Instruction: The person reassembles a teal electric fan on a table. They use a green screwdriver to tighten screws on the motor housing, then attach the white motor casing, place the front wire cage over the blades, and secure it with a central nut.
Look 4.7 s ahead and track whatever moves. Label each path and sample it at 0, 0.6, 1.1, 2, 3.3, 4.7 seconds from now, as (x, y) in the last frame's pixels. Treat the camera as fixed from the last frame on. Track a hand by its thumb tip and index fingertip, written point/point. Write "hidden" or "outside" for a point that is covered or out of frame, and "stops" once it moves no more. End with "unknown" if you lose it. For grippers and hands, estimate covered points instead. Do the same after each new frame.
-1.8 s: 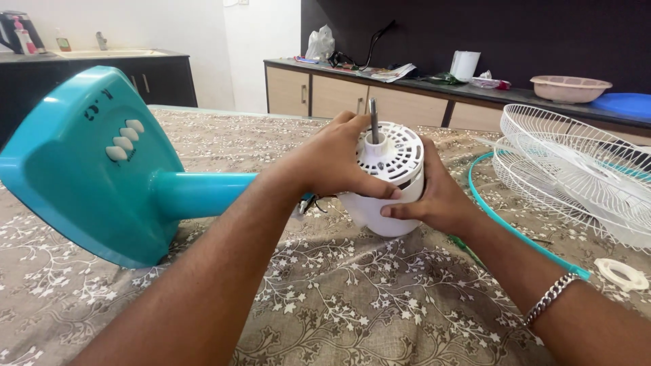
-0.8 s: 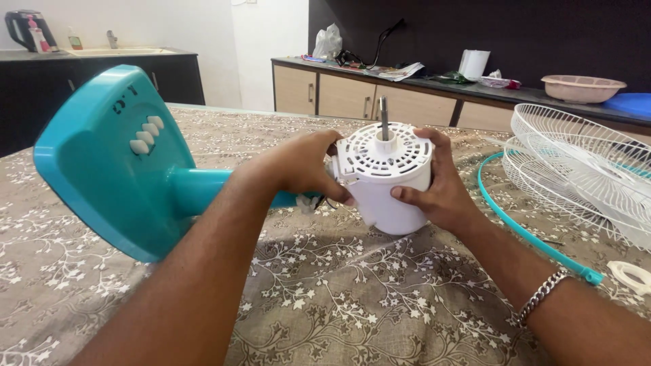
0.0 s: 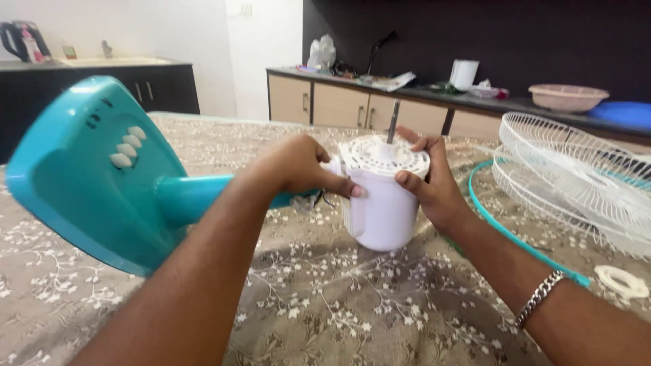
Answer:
teal fan body with white motor housing: (198, 197) (213, 195) (206, 195) (208, 190) (204, 179) (229, 193)
left hand: (355, 198)/(324, 159) (365, 192)/(341, 154) (369, 170)/(358, 143) (378, 167)/(354, 152) (358, 164)/(342, 132) (411, 187)/(386, 132)
right hand: (404, 174)/(417, 150) (394, 183)/(381, 143) (394, 186)/(384, 145) (393, 182)/(391, 142) (380, 175)/(407, 137) (380, 236)/(409, 185)

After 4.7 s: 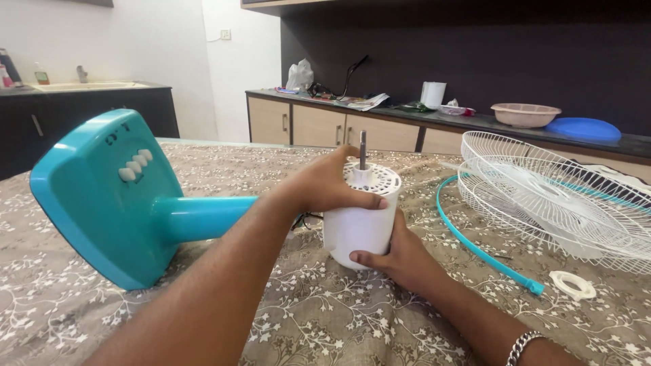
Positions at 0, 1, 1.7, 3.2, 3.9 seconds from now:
teal fan body with white motor housing: (209, 217) (212, 204) (205, 208) (215, 200) (203, 200)
left hand: (379, 206)/(357, 155) (369, 238)/(355, 165) (331, 242)/(337, 169) (326, 244)/(339, 188) (337, 223)/(331, 161)
right hand: (355, 253)/(381, 204) (349, 234)/(382, 166) (347, 250)/(380, 171) (507, 184)/(527, 174) (432, 259)/(428, 243)

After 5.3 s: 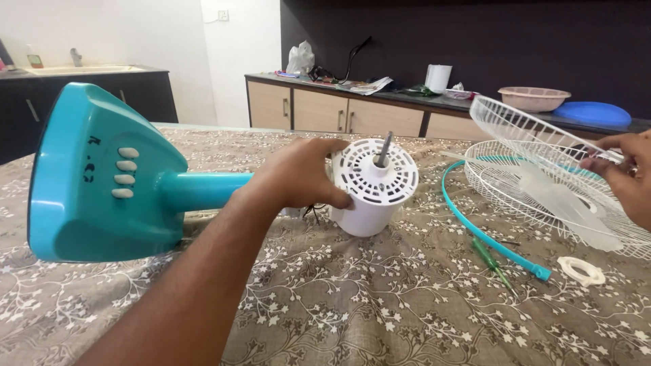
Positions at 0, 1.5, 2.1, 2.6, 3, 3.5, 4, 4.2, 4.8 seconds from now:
teal fan body with white motor housing: (209, 190) (191, 183) (201, 186) (213, 190) (224, 192) (236, 193) (250, 183) (247, 187) (177, 191)
white wire fan guard: (554, 134) (369, 180) (372, 178) (368, 180) (370, 179) (369, 176) (369, 168) (368, 174) (368, 178)
left hand: (347, 208)/(347, 150) (328, 141)/(340, 134) (239, 79)/(248, 91) (225, 125)/(221, 124) (233, 150)/(235, 162) (230, 160)/(224, 171) (220, 164)/(200, 144) (223, 153)/(209, 125) (255, 143)/(241, 91)
right hand: (586, 167)/(597, 153) (376, 119)/(365, 108) (371, 128)/(364, 121) (372, 136)/(361, 128) (371, 137)/(364, 129) (371, 140)/(361, 135) (363, 130)/(366, 133) (365, 137)/(363, 140) (370, 139)/(364, 133)

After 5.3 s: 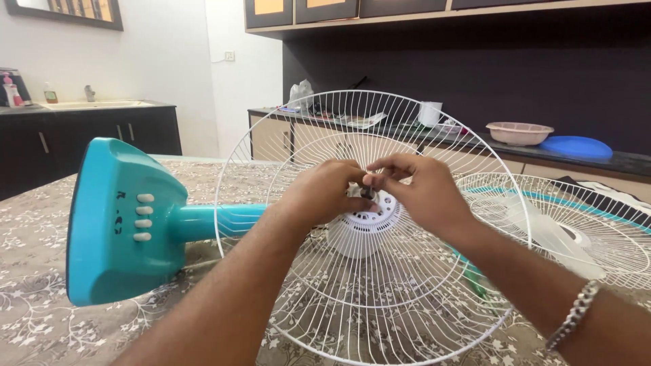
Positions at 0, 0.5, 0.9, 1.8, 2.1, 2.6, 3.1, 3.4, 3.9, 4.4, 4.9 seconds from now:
white plastic ring nut: (558, 297) (558, 297) (561, 276) (508, 205) (522, 192) (416, 176) (366, 182) (361, 196) stops
right hand: (371, 180)/(371, 171) (537, 223)/(558, 230) (551, 286)/(548, 285) (499, 191)/(501, 201) (498, 191)/(544, 174) (410, 182)/(406, 169) (368, 195)/(362, 182) (369, 199)/(369, 178) (379, 192)/(372, 182) stops

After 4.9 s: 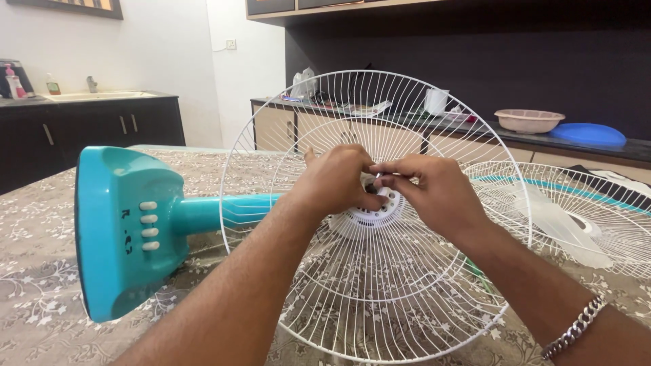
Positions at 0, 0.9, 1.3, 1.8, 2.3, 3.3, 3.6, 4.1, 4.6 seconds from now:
left hand: (382, 207)/(369, 186) (388, 208)/(373, 178) (387, 211)/(374, 178) (381, 217)/(378, 176) (383, 218)/(380, 180) (395, 210)/(375, 171) (380, 214)/(359, 167) (391, 221)/(362, 163) (390, 228)/(362, 161)
right hand: (386, 182)/(377, 175) (386, 183)/(376, 175) (419, 155)/(442, 132) (488, 159)/(489, 150) (468, 165)/(496, 130) (377, 179)/(370, 170) (377, 177)/(369, 168) (377, 178)/(370, 168) (369, 179)/(373, 171)

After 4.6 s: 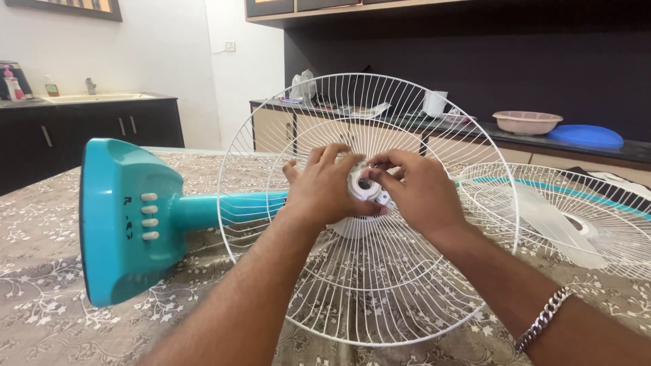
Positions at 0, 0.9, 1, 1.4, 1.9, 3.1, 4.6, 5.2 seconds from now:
right hand: (368, 175)/(371, 167) (382, 181)/(405, 174) (358, 187)/(382, 153) (356, 183)/(379, 148) (374, 201)/(369, 158) (369, 194)/(377, 177) (347, 190)/(377, 187) (346, 197)/(370, 168)

